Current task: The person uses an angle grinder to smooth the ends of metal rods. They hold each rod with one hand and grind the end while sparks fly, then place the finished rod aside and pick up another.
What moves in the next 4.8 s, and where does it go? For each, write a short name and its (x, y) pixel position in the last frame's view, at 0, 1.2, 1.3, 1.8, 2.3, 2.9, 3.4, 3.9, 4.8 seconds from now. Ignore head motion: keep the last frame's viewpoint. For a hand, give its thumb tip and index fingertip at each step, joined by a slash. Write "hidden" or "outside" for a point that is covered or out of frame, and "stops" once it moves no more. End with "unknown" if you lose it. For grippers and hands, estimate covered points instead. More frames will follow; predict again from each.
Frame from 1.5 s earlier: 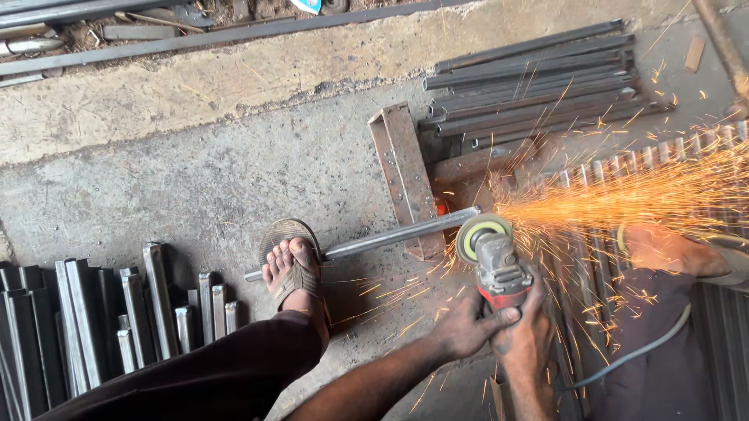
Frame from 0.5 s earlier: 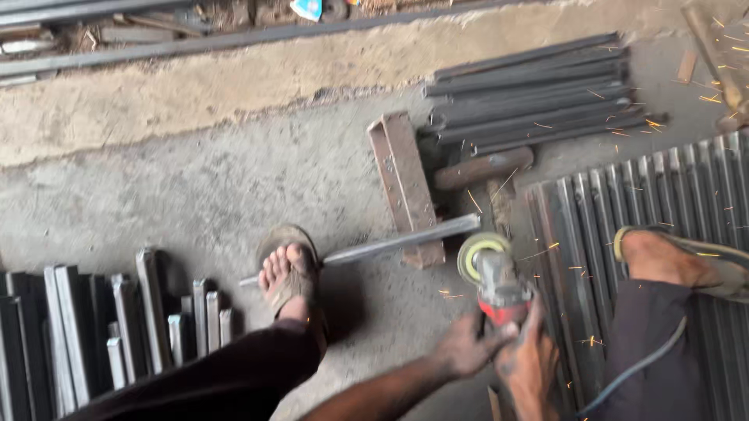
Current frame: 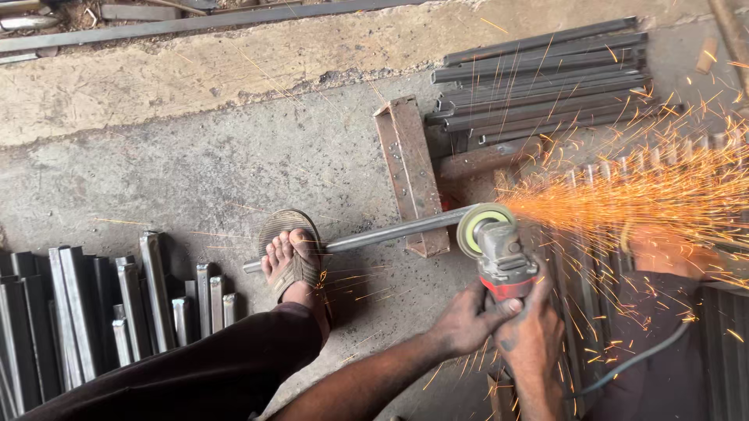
red and grey angle grinder: (502, 257) (510, 273) (511, 270) (495, 268) (496, 267) (502, 260) (507, 269) (514, 301) (478, 276)
left hand: (518, 308)/(498, 281) (526, 318)/(502, 299) (526, 317)/(502, 299) (525, 308)/(491, 299) (523, 306)/(488, 291) (522, 304)/(490, 302) (525, 308)/(490, 296) (518, 346)/(478, 328) (378, 251)/(379, 241)
right hand: (503, 300)/(541, 259) (524, 320)/(554, 273) (522, 319)/(557, 270) (498, 310)/(533, 264) (499, 309)/(534, 265) (515, 305)/(549, 251) (520, 310)/(554, 263) (503, 336)/(548, 313) (463, 309)/(512, 276)

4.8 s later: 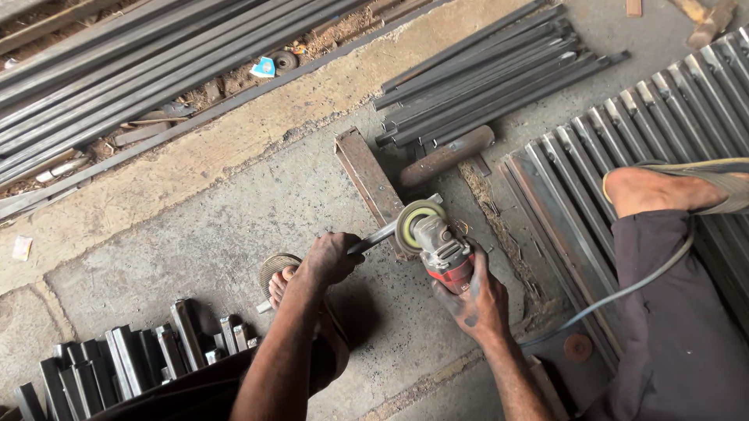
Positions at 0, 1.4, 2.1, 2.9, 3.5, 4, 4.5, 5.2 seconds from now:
red and grey angle grinder: (441, 250) (487, 254) (476, 245) (496, 260) (477, 231) (473, 229) stops
left hand: (360, 258)/(361, 250) (363, 251)/(357, 240) (366, 239)/(357, 232) (356, 242)/(354, 219) (499, 263)/(476, 254) (490, 257)/(474, 254) (488, 256)/(475, 263) (488, 249)/(479, 252)
right hand: (437, 284)/(472, 242) (477, 290)/(508, 255) (465, 280)/(507, 239) (482, 294)/(528, 247) (477, 267)/(511, 214) (475, 271)/(506, 217) (475, 269)/(498, 210) (478, 267)/(507, 212)

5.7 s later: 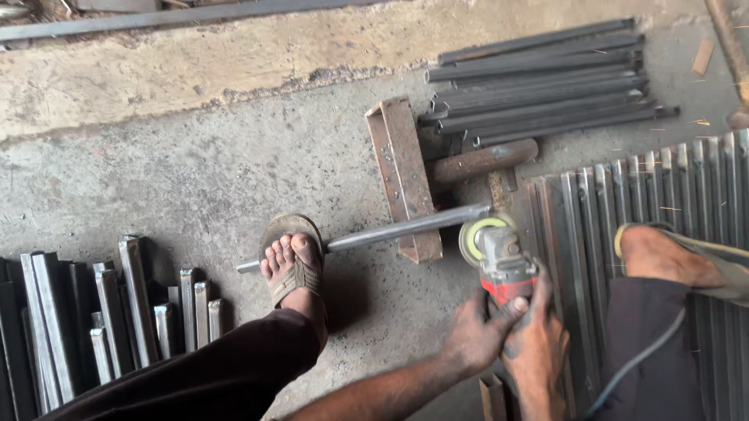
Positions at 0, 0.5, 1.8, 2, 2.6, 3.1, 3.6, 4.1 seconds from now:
red and grey angle grinder: (503, 265) (510, 265) (515, 278) (537, 300) (543, 323) (498, 274) (492, 266) (489, 266)
left hand: (526, 303)/(499, 290) (533, 315)/(503, 300) (537, 323)/(503, 311) (556, 353)/(512, 337) (365, 244)/(367, 235) (382, 244)/(378, 234) (379, 242)/(374, 234) (379, 241)/(378, 229)
right hand: (501, 304)/(543, 264) (497, 310)/(554, 268) (522, 319)/(557, 277) (532, 337)/(580, 306) (518, 359)/(579, 333) (477, 310)/(532, 279) (473, 300)/(512, 266) (475, 301)/(506, 268)

